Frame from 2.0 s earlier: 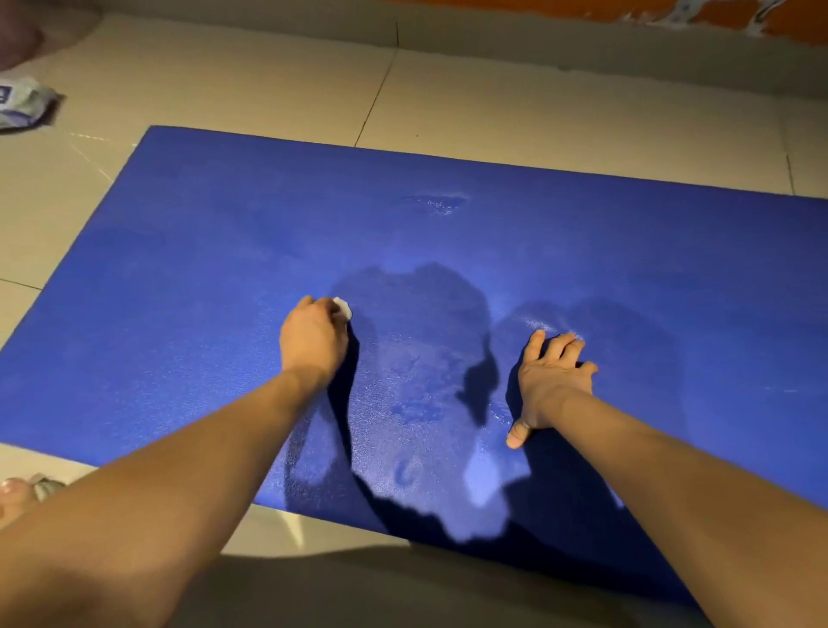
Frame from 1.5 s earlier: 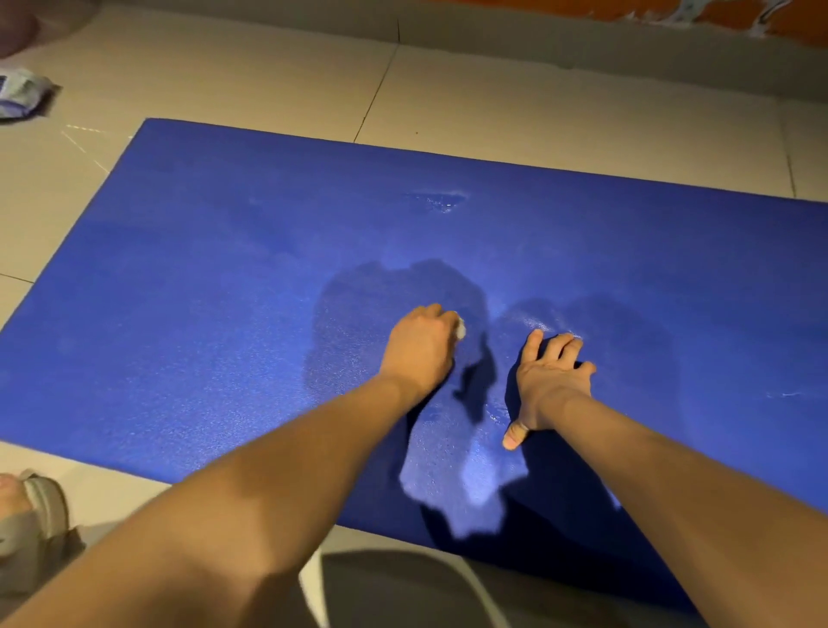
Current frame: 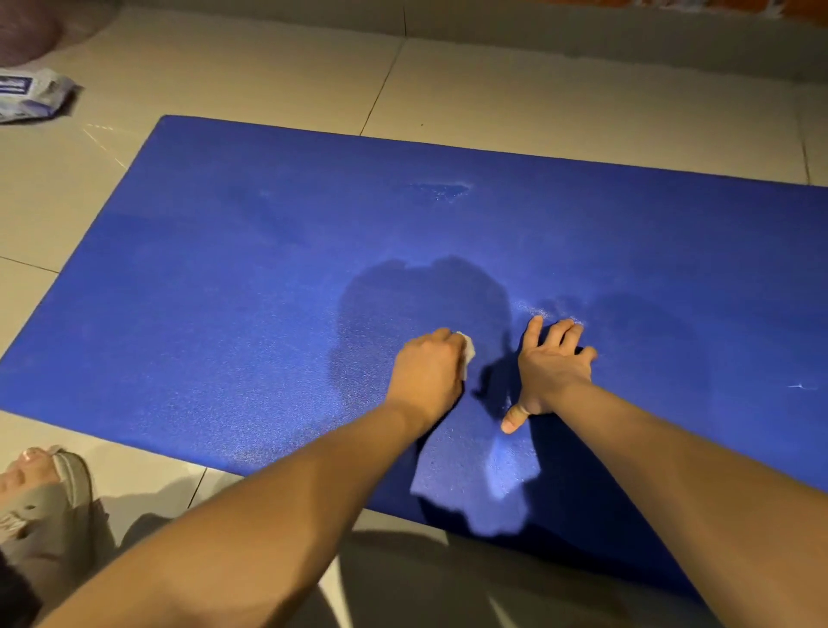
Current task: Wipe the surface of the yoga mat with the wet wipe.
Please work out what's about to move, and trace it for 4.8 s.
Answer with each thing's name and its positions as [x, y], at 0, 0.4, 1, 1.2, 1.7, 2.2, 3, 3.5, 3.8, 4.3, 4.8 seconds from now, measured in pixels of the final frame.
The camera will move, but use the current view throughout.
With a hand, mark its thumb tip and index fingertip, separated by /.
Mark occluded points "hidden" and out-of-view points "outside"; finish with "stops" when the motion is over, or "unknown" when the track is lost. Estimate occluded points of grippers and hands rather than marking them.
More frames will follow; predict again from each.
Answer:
crumpled white wet wipe: [466, 348] [372, 335] [360, 342] [368, 348] [414, 374] [467, 401] [448, 415] [308, 411] [452, 442] [314, 413] [432, 447]
left hand: [450, 363]/[459, 366] [367, 353]/[376, 356] [350, 361]/[357, 354] [362, 367]/[369, 359] [399, 393]/[405, 384] [453, 425]/[465, 419] [441, 442]/[452, 447] [297, 421]/[298, 440] [438, 460]/[447, 467] [299, 430]/[310, 435] [417, 451]/[429, 459]
right hand: [497, 431]/[543, 315] [497, 431]/[543, 313] [498, 430]/[542, 312] [498, 431]/[542, 313] [497, 431]/[541, 312] [498, 431]/[542, 312] [506, 437]/[531, 341] [518, 499]/[521, 380] [519, 497]/[516, 376] [482, 476]/[518, 409] [523, 513]/[560, 427]

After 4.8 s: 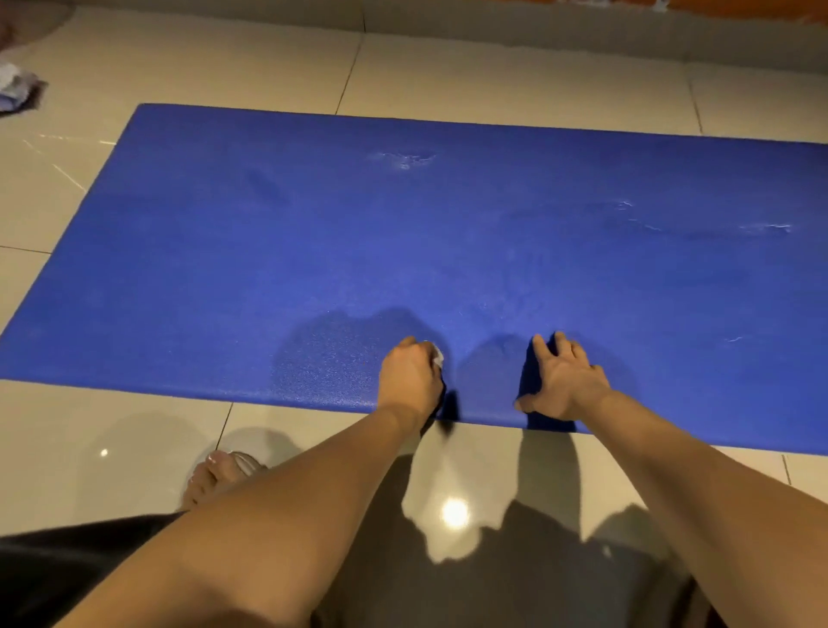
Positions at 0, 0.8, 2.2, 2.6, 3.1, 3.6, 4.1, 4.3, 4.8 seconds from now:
crumpled white wet wipe: [436, 356] [386, 373] [358, 391] [453, 396] [471, 392] [408, 385] [553, 404] [582, 413] [519, 389]
left hand: [424, 360]/[434, 368] [379, 387]/[383, 381] [361, 404]/[357, 403] [446, 413]/[449, 405] [455, 409]/[467, 409] [401, 396]/[408, 398] [550, 415]/[556, 417] [575, 423]/[581, 425] [518, 399]/[521, 406]
right hand: [516, 400]/[538, 330] [510, 416]/[536, 334] [523, 433]/[530, 335] [525, 433]/[529, 335] [533, 417]/[538, 348] [577, 423]/[591, 366] [609, 428]/[658, 354] [610, 428]/[659, 352] [610, 422]/[665, 353]

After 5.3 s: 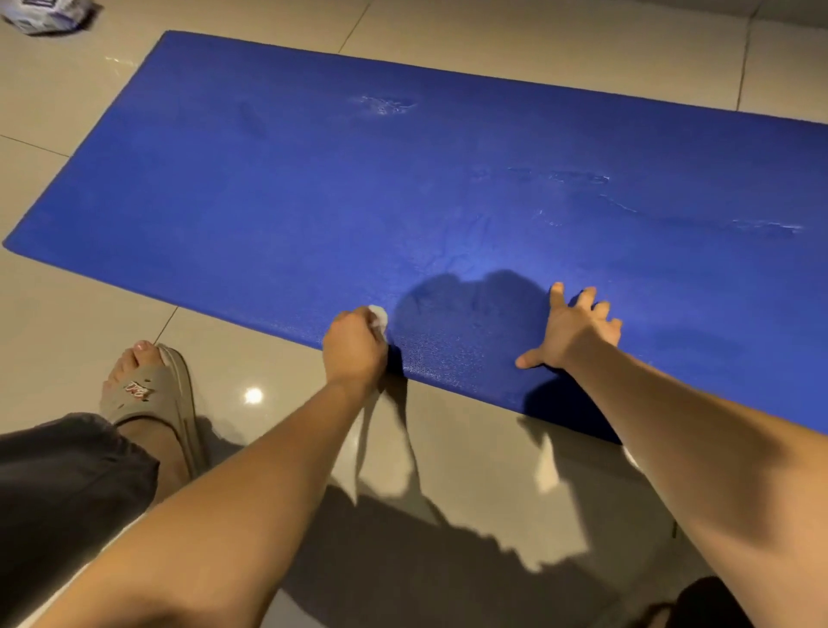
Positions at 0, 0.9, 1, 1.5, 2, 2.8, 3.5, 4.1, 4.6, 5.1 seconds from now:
crumpled white wet wipe: [378, 319] [385, 296] [427, 306] [408, 312] [464, 295] [466, 270] [433, 260] [393, 229] [452, 239] [491, 234]
left hand: [370, 330]/[376, 333] [376, 307]/[387, 304] [418, 318]/[428, 318] [396, 323]/[402, 323] [454, 309]/[465, 314] [461, 285]/[470, 294] [432, 262]/[431, 263] [394, 228]/[391, 240] [450, 240]/[447, 247] [474, 251]/[478, 254]
right hand: [511, 364]/[561, 282] [509, 365]/[554, 279] [510, 365]/[553, 278] [507, 361]/[555, 276] [509, 359]/[554, 276] [509, 362]/[554, 273] [545, 316]/[550, 215] stops

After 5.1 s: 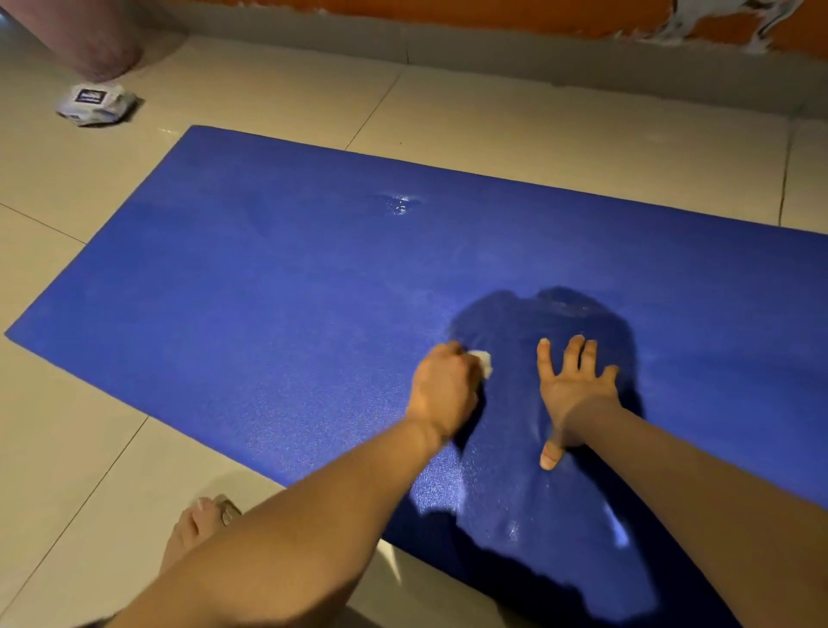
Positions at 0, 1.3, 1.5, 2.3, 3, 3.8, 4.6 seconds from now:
crumpled white wet wipe: [480, 364] [404, 293] [484, 323] [506, 345] [434, 352] [464, 333] [478, 342]
left hand: [461, 380]/[464, 389] [397, 298]/[408, 299] [471, 331]/[472, 345] [503, 348]/[496, 358] [410, 371]/[422, 373] [464, 328]/[456, 336] [471, 340]/[467, 343]
right hand: [536, 465]/[549, 335] [537, 463]/[548, 332] [536, 462]/[547, 332] [538, 461]/[547, 331] [552, 461]/[547, 376] [620, 462]/[710, 375] [621, 460]/[701, 379]

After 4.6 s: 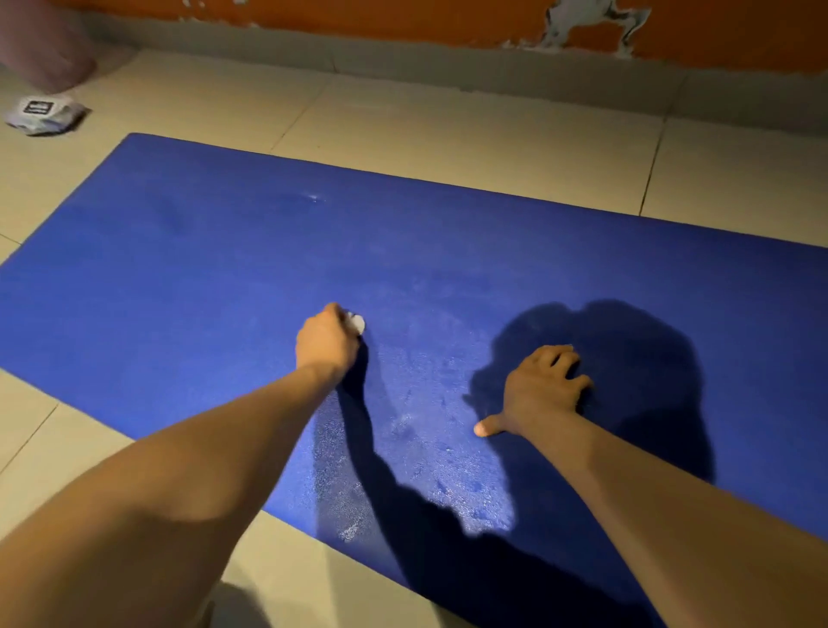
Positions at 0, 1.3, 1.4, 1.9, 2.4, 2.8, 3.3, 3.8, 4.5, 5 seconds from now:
crumpled white wet wipe: [356, 324] [457, 370] [414, 362] [457, 385] [362, 374] [438, 406] [415, 414] [356, 428] [441, 463] [439, 440]
left hand: [348, 322]/[347, 326] [444, 371]/[452, 367] [399, 364]/[409, 356] [456, 379]/[448, 403] [358, 372]/[358, 376] [431, 408]/[433, 412] [402, 420]/[409, 417] [346, 431]/[342, 448] [424, 468]/[431, 464] [423, 452]/[430, 446]
right hand: [470, 426]/[550, 353] [473, 429]/[551, 346] [473, 428]/[551, 346] [470, 428]/[552, 344] [471, 428]/[550, 344] [470, 428]/[550, 343] [475, 431]/[540, 355] [489, 529]/[520, 403] stops

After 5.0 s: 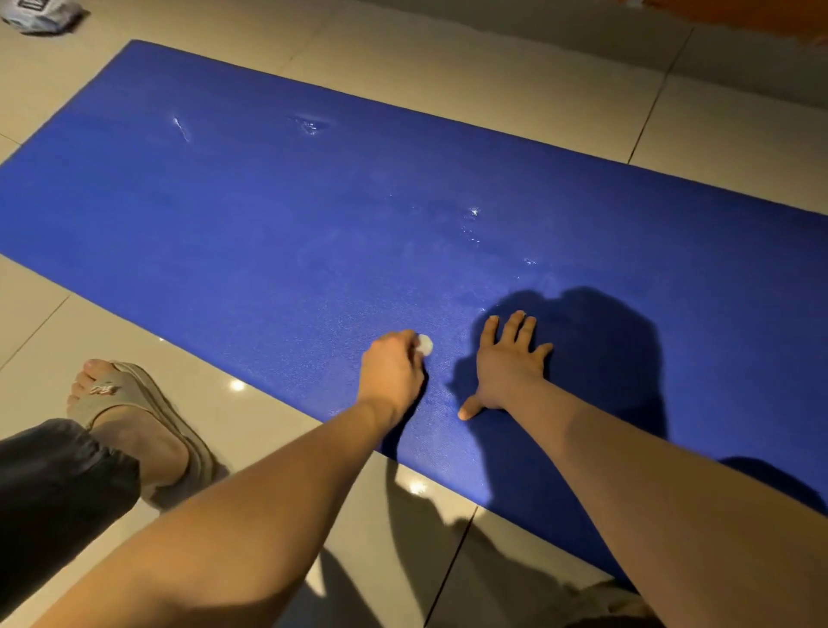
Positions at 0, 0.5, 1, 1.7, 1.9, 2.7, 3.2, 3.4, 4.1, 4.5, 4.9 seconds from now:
crumpled white wet wipe: [423, 344] [351, 340] [412, 387] [376, 392] [376, 393] [463, 437] [371, 404] [478, 465] [389, 447] [362, 417] [406, 428]
left hand: [408, 353]/[414, 350] [342, 344]/[343, 353] [394, 387]/[401, 386] [363, 393]/[363, 394] [365, 392]/[356, 396] [445, 436]/[441, 449] [362, 403]/[358, 420] [458, 474]/[458, 482] [385, 452]/[385, 454] [354, 421]/[356, 428] [397, 432]/[397, 434]
right hand: [459, 415]/[498, 316] [459, 416]/[497, 315] [459, 415]/[497, 316] [461, 417]/[498, 315] [461, 415]/[495, 319] [515, 459]/[581, 389] [513, 455]/[577, 389] [514, 456]/[577, 387] [513, 457]/[577, 389] [514, 457]/[579, 389] [515, 457]/[575, 395]

